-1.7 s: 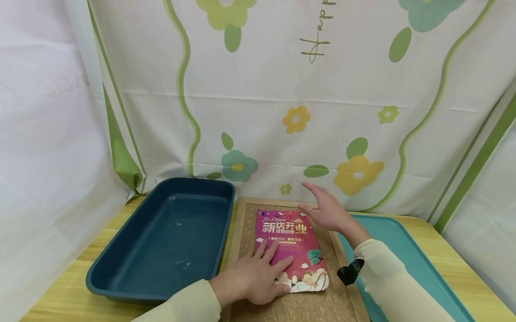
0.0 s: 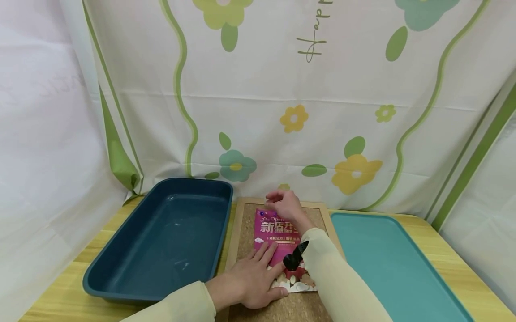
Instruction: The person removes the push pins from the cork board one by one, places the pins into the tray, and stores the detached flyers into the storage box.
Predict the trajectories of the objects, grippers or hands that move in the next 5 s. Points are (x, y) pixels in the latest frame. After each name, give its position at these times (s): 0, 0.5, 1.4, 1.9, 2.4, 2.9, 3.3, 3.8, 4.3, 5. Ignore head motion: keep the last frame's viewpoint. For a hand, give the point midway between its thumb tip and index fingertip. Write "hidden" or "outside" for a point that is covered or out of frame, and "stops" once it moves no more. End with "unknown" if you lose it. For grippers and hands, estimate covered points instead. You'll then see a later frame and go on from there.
right hand: (267, 202) (263, 212) (262, 213) (261, 214) (260, 215) (260, 214) (260, 215) (261, 215) (261, 216) (266, 212)

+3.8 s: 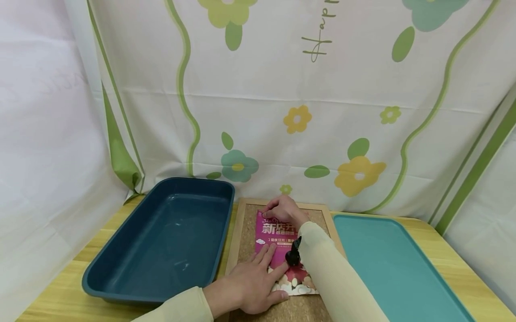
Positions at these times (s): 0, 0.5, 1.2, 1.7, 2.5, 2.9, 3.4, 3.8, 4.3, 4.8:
blue push pin: (263, 213) (263, 213) (267, 212) (276, 209) (285, 204) (301, 205) (319, 207) (336, 213) (345, 214) (349, 222)
right hand: (262, 216) (263, 217) (267, 213) (277, 209) (287, 203) (303, 203) (320, 202) (337, 207) (345, 210) (351, 222)

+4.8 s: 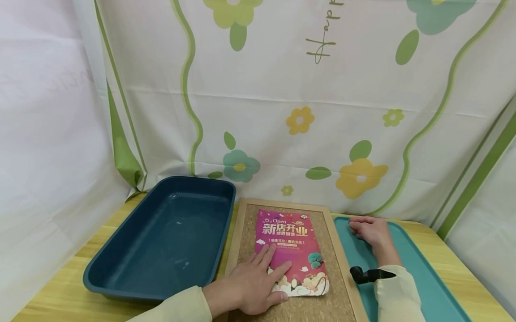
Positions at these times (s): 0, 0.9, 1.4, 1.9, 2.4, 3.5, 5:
right hand: (352, 224) (354, 229) (353, 229) (354, 230) (353, 229) (352, 225) (323, 201)

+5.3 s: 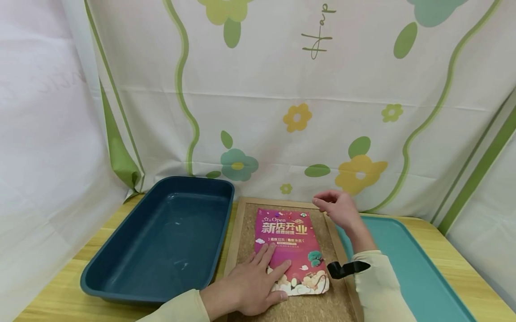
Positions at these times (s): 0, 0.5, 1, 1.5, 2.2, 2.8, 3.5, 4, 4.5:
right hand: (314, 200) (308, 203) (304, 204) (301, 205) (285, 206) (280, 211) (276, 214) stops

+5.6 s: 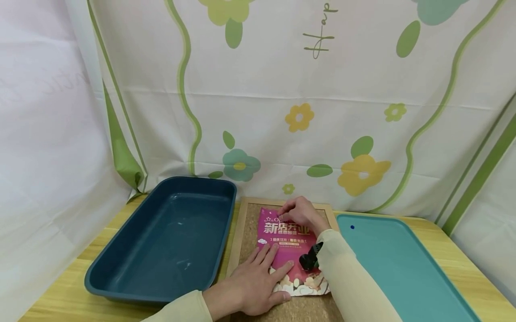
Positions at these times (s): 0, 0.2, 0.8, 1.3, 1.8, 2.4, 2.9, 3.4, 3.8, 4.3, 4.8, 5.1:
red push pin: (279, 215) (279, 215) (279, 215) (280, 213) (282, 209) (299, 201) (314, 199) (322, 201) (330, 201) (337, 203) (343, 205) (346, 204)
right hand: (280, 217) (279, 217) (279, 216) (279, 215) (283, 209) (300, 201) (315, 198) (324, 200) (331, 201) (338, 202) (344, 204) (347, 203)

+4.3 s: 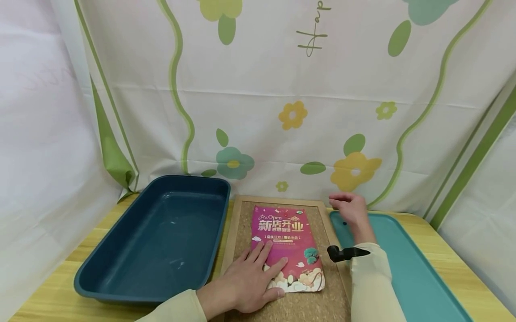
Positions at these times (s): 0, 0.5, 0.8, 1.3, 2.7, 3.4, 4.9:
red push pin: (330, 199) (335, 201) (338, 200) (350, 210) (352, 223) (352, 223) hidden
right hand: (331, 199) (337, 201) (340, 200) (351, 211) (356, 223) (356, 223) (316, 202)

